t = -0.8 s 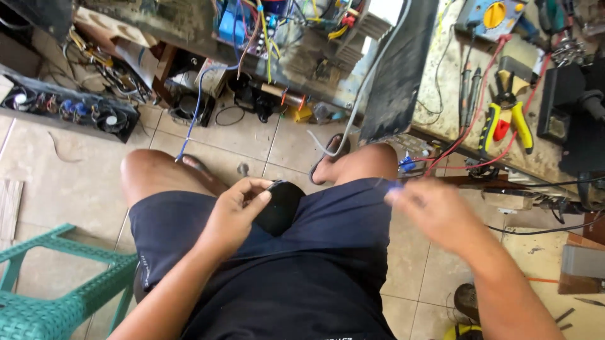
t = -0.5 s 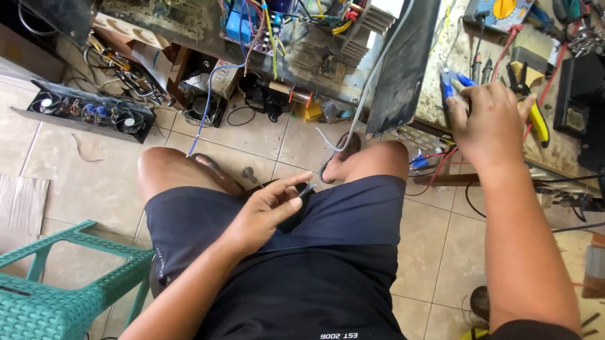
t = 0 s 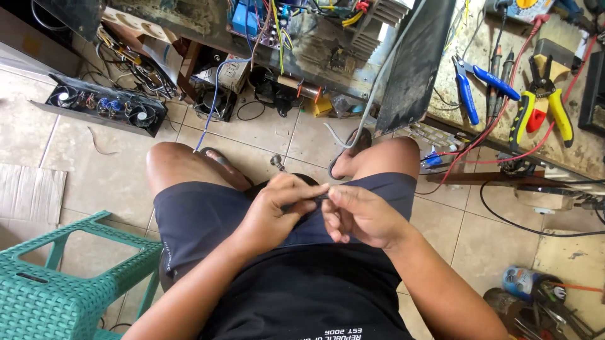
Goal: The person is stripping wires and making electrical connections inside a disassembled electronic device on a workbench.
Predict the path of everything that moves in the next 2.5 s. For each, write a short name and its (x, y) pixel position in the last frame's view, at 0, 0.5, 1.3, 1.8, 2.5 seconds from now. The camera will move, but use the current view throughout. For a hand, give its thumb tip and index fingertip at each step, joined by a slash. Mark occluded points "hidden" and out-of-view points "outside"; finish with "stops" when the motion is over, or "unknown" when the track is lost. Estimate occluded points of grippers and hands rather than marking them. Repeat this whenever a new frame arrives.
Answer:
short blue wire piece: (321, 196) (311, 196) (295, 194) (299, 188) (304, 179)
left hand: (318, 206)/(327, 187) (297, 180)/(304, 185) (285, 182)/(298, 182) (282, 172)/(288, 174) (301, 194)/(301, 184)
right hand: (332, 189)/(327, 213) (299, 194)/(297, 204) (293, 201)/(292, 205) (285, 187)/(286, 202) (315, 183)/(305, 193)

